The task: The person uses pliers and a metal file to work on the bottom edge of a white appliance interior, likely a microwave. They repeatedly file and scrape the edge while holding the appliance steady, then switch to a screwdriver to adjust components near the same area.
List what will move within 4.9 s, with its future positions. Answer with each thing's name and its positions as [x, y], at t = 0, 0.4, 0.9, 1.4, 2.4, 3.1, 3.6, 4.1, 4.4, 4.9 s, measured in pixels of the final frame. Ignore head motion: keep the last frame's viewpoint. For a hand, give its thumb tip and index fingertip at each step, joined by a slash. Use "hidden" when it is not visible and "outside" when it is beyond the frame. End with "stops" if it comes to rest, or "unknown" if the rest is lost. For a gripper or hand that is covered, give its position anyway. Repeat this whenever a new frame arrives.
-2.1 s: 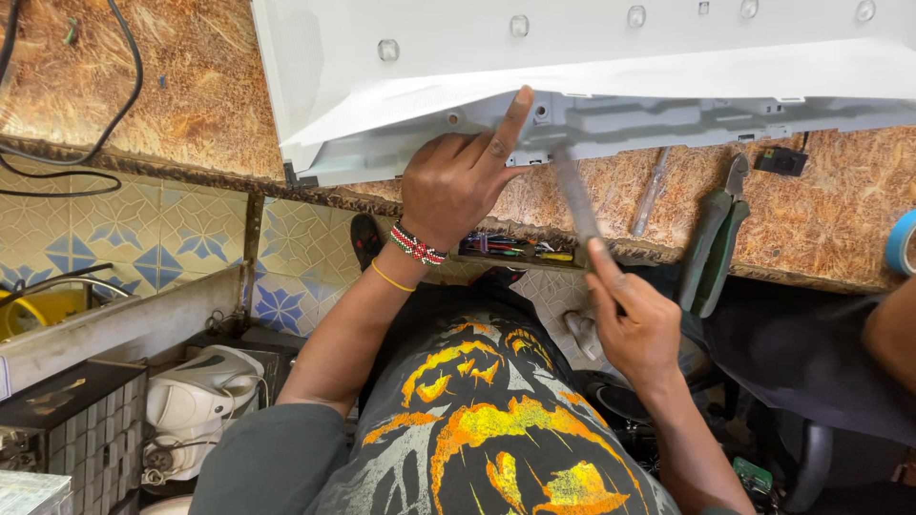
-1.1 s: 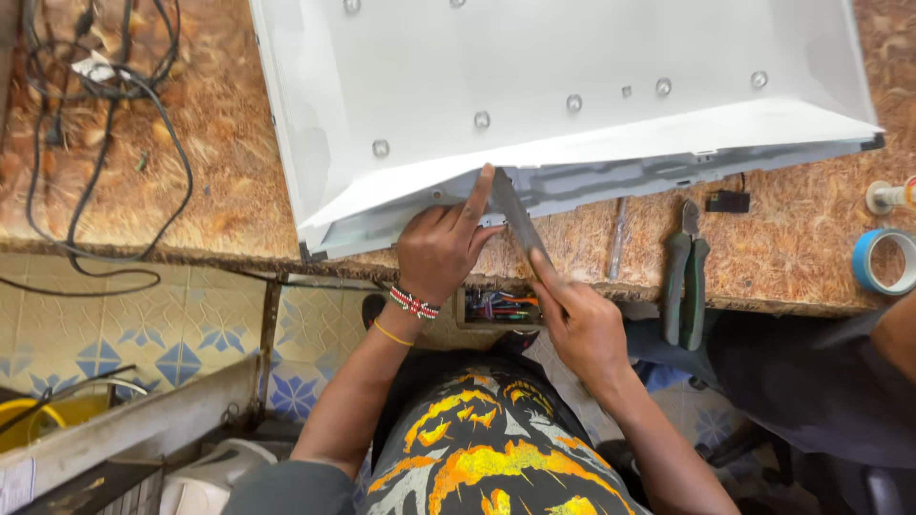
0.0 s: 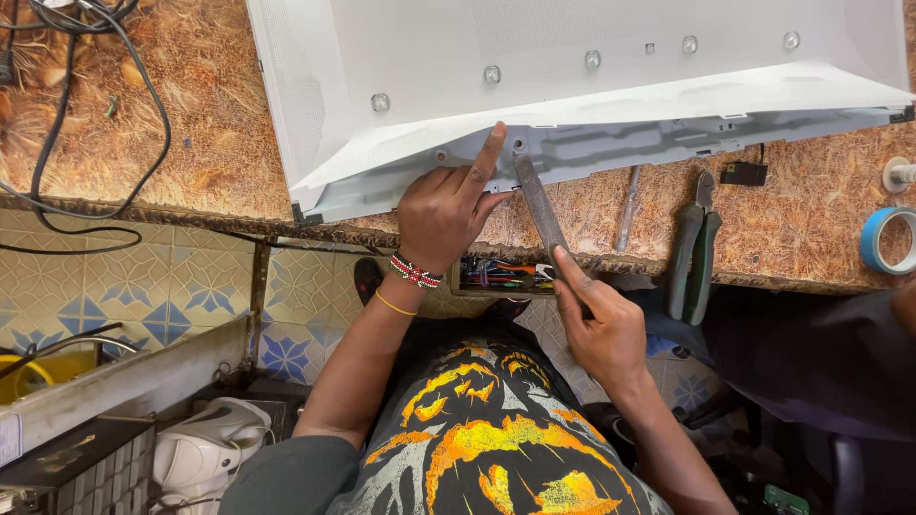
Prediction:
flat metal file: [555, 246] [565, 231] [541, 229] [537, 231] [557, 244] [545, 251] [538, 224] [543, 229] [539, 225] [545, 244]
white backlight panel with reflector sheet: [580, 50] [574, 57] [570, 64] [562, 76] [567, 83] [562, 84] [559, 96] [566, 88] [557, 100] [559, 90]
left hand: [512, 190]/[500, 131] [514, 189]/[502, 132] [516, 190]/[503, 132] [521, 195]/[498, 139] [517, 192]/[507, 150] [514, 196]/[511, 150] [519, 190]/[507, 148] [525, 193]/[505, 145] stops
right hand: [558, 287]/[555, 254] [562, 264]/[559, 231] [539, 262]/[536, 228] [530, 264]/[537, 229] [550, 276]/[561, 241] [542, 289]/[538, 257] [527, 251]/[532, 215] [535, 260]/[542, 225] [529, 260]/[535, 226] [538, 275]/[547, 243]

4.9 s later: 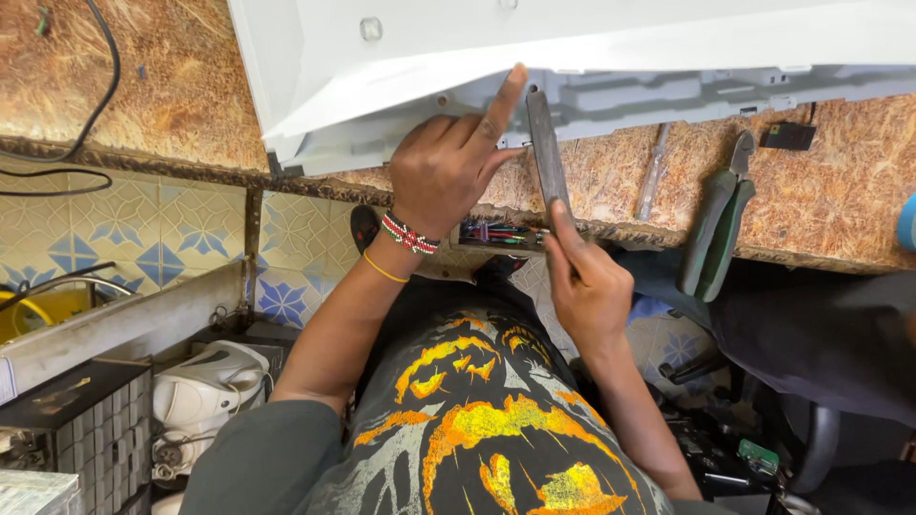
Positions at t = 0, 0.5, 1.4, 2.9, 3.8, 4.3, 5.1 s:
flat metal file: [558, 207] [610, 246] [610, 254] [506, 325] stops
white backlight panel with reflector sheet: [594, 20] outside outside outside outside outside outside
thin metal drill bit: [653, 172] [653, 172] [653, 172] [640, 156] [554, 93] [565, 117] [581, 148]
left hand: [534, 147]/[517, 84] [526, 151]/[525, 86] [518, 154]/[534, 126] [520, 160]/[515, 131] [525, 154]/[513, 133] [519, 157]/[506, 142] [520, 152]/[505, 140]
right hand: [547, 242]/[560, 208] [577, 276]/[583, 241] [576, 201]/[624, 151] [593, 147]/[596, 141] [518, 80]/[544, 112] [529, 182]/[543, 181] [553, 132]/[562, 148]

